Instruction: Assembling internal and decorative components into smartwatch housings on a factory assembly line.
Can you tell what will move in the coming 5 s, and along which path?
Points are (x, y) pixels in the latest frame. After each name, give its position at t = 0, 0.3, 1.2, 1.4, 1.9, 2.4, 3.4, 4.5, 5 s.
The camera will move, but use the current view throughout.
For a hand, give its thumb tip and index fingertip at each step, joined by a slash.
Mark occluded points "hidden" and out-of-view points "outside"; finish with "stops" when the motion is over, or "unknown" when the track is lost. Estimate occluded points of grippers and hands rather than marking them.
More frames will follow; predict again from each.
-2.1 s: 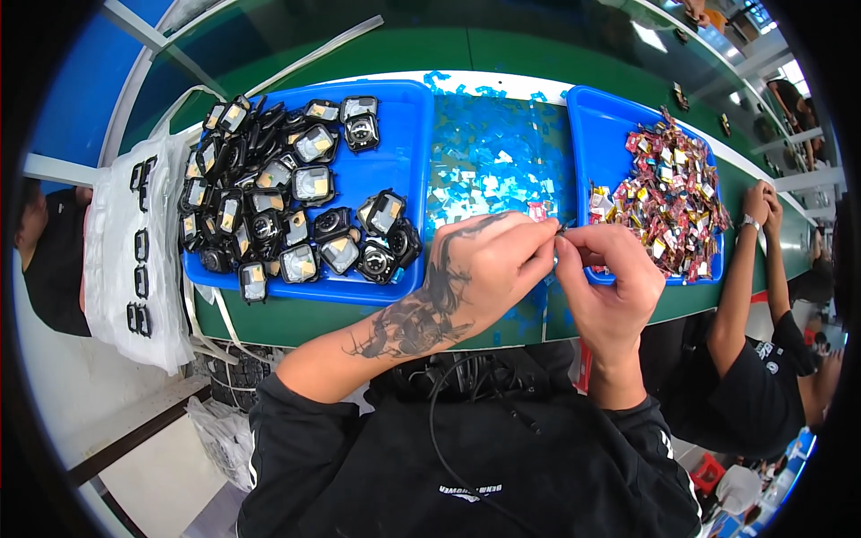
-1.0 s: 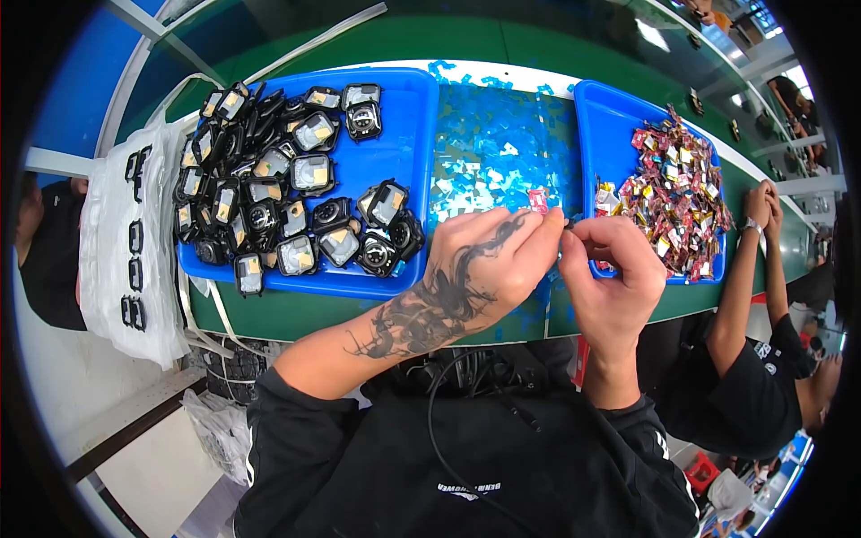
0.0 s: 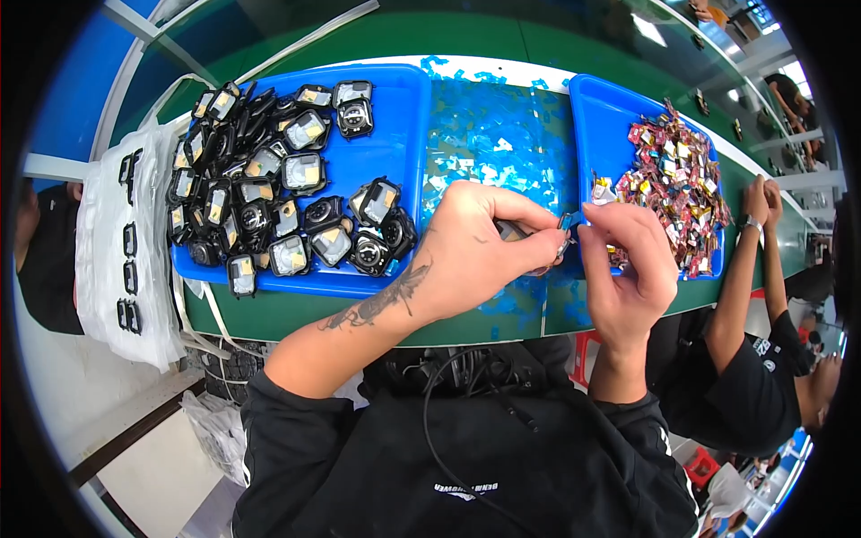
black smartwatch housing: (511, 231) (509, 257) (510, 273) (507, 275) (514, 242) (504, 254) (487, 206) (515, 180) (519, 180)
red circuit board with battery: (556, 252) (545, 271) (545, 272) (542, 275) (545, 278) (547, 254) (527, 228) (571, 234) (588, 221)
left hand: (557, 242)/(554, 240) (558, 248)/(557, 254) (559, 245)/(559, 259) (558, 245)/(557, 261) (557, 261)/(557, 265) (559, 229)/(563, 240) (538, 204)/(543, 196) (511, 180)/(509, 144) (518, 182)/(522, 155)
right hand: (589, 227)/(596, 205) (582, 246)/(587, 229) (586, 246)/(589, 229) (582, 250)/(584, 230) (581, 239)/(584, 231) (577, 171)/(584, 169) (629, 121)/(624, 112) (589, 228)/(603, 206) (582, 230)/(590, 207)

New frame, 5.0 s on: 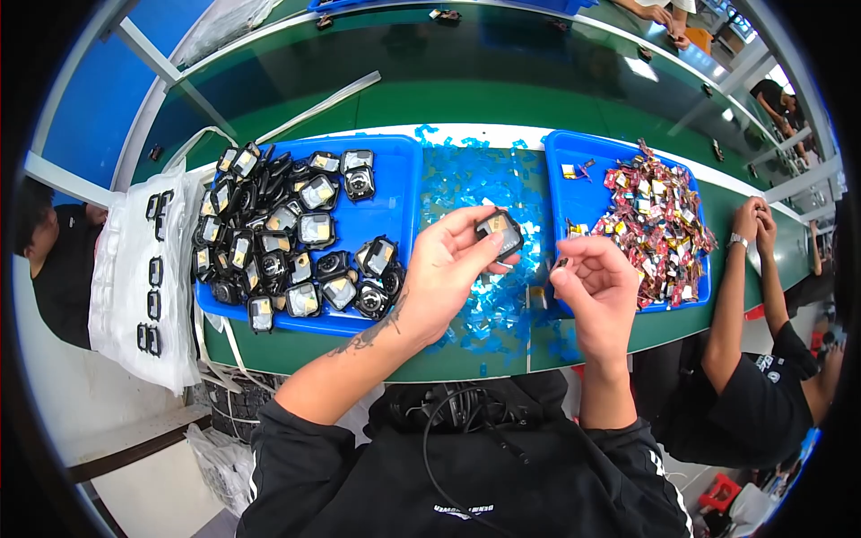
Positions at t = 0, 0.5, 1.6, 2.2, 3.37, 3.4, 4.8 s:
black smartwatch housing: (499, 234) (517, 234) (533, 239) (536, 242) (544, 259) stops
red circuit board with battery: (560, 265) (553, 269) (530, 273) (534, 278) (551, 289) (553, 290) (535, 273)
left hand: (497, 236)/(502, 211) (510, 251)/(514, 213) (521, 264)/(529, 223) (519, 267)/(531, 226) (525, 285)/(545, 263) (530, 290)/(550, 267) (524, 275)/(531, 230)
right hand: (555, 273)/(561, 252) (550, 277)/(555, 252) (536, 255)/(540, 245) (536, 260)/(541, 252) (558, 287)/(560, 274) (559, 288)/(560, 277) (539, 279)/(566, 243)

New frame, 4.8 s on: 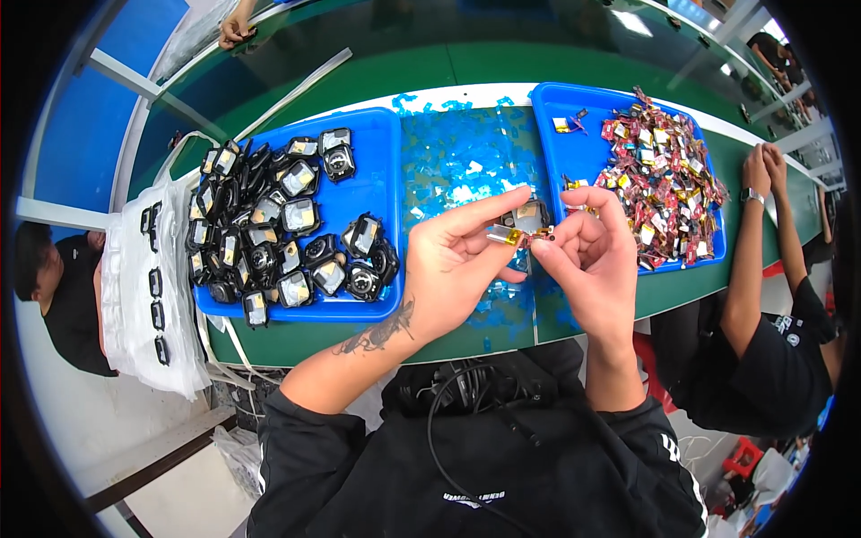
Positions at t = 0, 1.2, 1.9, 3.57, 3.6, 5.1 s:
black smartwatch housing: (527, 218) (437, 57) (585, 67) stops
red circuit board with battery: (522, 235) (434, 61) (498, 51) stops
black smartwatch housing: (362, 235) (362, 235) hidden (511, 185) (511, 186) (504, 188)
red circuit board with battery: (569, 124) hidden (570, 125) (517, 232) (517, 232) (505, 231)
left hand: (519, 239)/(522, 190) (478, 219)/(473, 201) (378, 236)/(378, 217) (505, 219)/(507, 169) (505, 220)/(508, 169) (492, 211)/(494, 165)
right hand: (538, 242)/(563, 200) (459, 69)/(474, 46) (584, 119)/(587, 113) (518, 207)/(523, 197) (518, 206)/(523, 197) (521, 248)/(527, 228)

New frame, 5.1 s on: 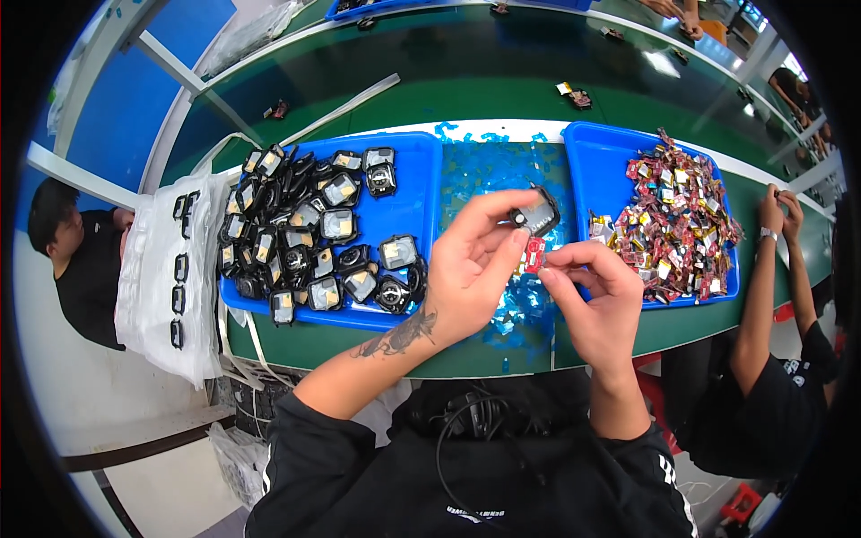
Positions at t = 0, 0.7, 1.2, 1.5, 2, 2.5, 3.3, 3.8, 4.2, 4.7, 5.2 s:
black smartwatch housing: (535, 214) (543, 221) (545, 262) (540, 261) (549, 246) (557, 248) (483, 120) (498, 94) (543, 94) stops
red circuit board with battery: (533, 256) (556, 260) (549, 297) (554, 285) (553, 274) (557, 276) (497, 132) (501, 88) (546, 90) stops
black smartwatch housing: (398, 252) (398, 252) (398, 252) (398, 252) (398, 252) (398, 252) (398, 252) (398, 252) (393, 245) (508, 195) (500, 213)
red circuit board with battery: hidden hidden hidden hidden hidden hidden hidden hidden hidden (653, 178) (658, 199)
left hand: (522, 237)/(527, 194) (525, 267)/(555, 232) (533, 295)/(543, 287) (531, 290)/(532, 284) (539, 284)/(555, 244) (546, 275)/(558, 238) (430, 267)/(438, 248) (207, 528)/(200, 529) (389, 258)/(382, 228) (505, 189)/(499, 178) (506, 211)/(510, 195)
right hand: (545, 274)/(552, 256) (557, 274)/(560, 250) (570, 298)/(565, 290) (571, 284)/(570, 282) (561, 267)/(574, 253) (559, 272)/(584, 243) (528, 120)/(532, 93) (523, 81)/(538, 67) (655, 157)/(653, 147) (657, 184)/(663, 179) (656, 204)/(657, 196)

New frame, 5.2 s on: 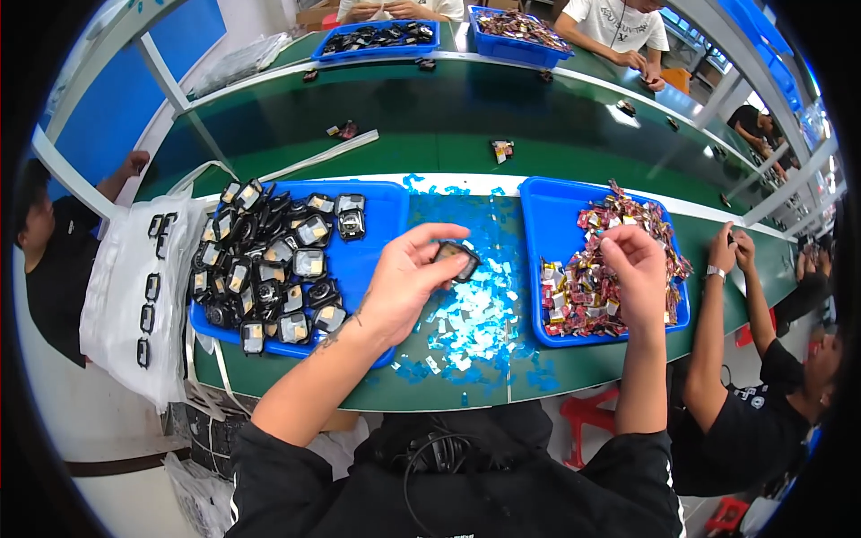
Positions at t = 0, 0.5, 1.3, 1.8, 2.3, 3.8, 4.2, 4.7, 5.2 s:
black smartwatch housing: (456, 260) (457, 255) (469, 286) (447, 267) (447, 265) (486, 270) (480, 260) (477, 273) (489, 276)
red circuit board with battery: (601, 242) (484, 282) (490, 304) (475, 274) (473, 272) (478, 295) (484, 291) (490, 297) (496, 287)
left hand: (462, 257)/(465, 244) (486, 289)/(494, 273) (486, 313)/(487, 300) (480, 288)/(479, 283) (478, 283)/(482, 279) (480, 298)/(489, 250) (474, 293)/(493, 267) (479, 304)/(493, 283) (494, 317)/(501, 297)
right hand: (600, 246)/(601, 239) (518, 272)/(521, 266) (499, 280)/(501, 288) (494, 283)/(486, 263) (494, 278)/(492, 262) (501, 281)/(518, 276) (509, 304)/(510, 286) (510, 314)/(514, 304) (510, 305)/(527, 286)

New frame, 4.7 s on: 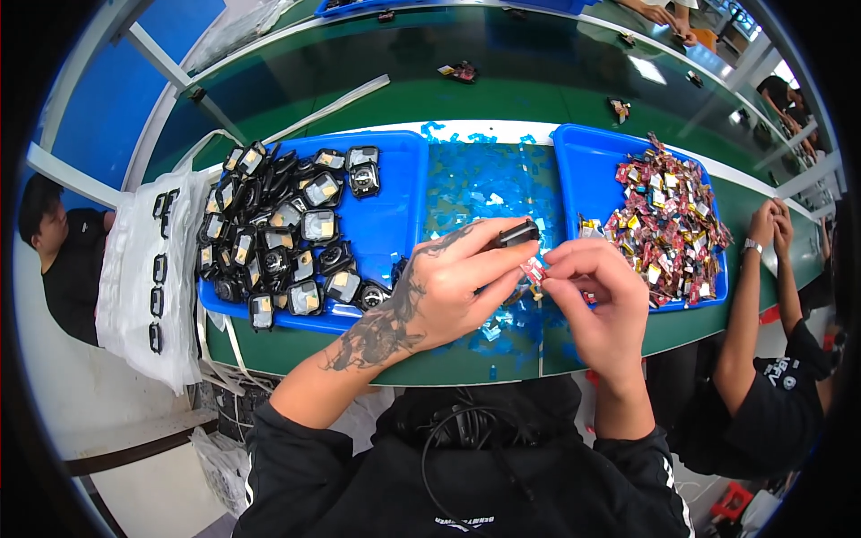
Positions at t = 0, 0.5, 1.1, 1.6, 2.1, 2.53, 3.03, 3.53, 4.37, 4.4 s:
black smartwatch housing: (515, 235) (530, 240) (523, 249) (488, 192) (548, 96) stops
red circuit board with battery: (534, 270) (541, 256) (541, 253) (516, 201) (549, 87) stops
black smartwatch housing: hidden hidden hidden hidden (324, 226) (448, 177) (485, 209) (517, 228) stops
red circuit board with battery: hidden hidden hidden hidden hidden (618, 217) (643, 210) (551, 266) stops
left hand: (513, 268)/(530, 245) (530, 283)/(538, 260) (533, 278)/(536, 218) (511, 248)/(477, 173) (325, 233)/(308, 225) (452, 170)/(461, 158) (495, 212)/(512, 187) (542, 286)/(543, 270) stops
right hand: (548, 280)/(554, 269) (549, 271)/(568, 248) (547, 266)/(576, 236) (535, 196)/(540, 146) (553, 103)/(565, 83) (619, 225)/(616, 215) (646, 210)/(643, 206) (554, 262)/(565, 250) (560, 237)/(558, 228) (566, 228)/(561, 212)

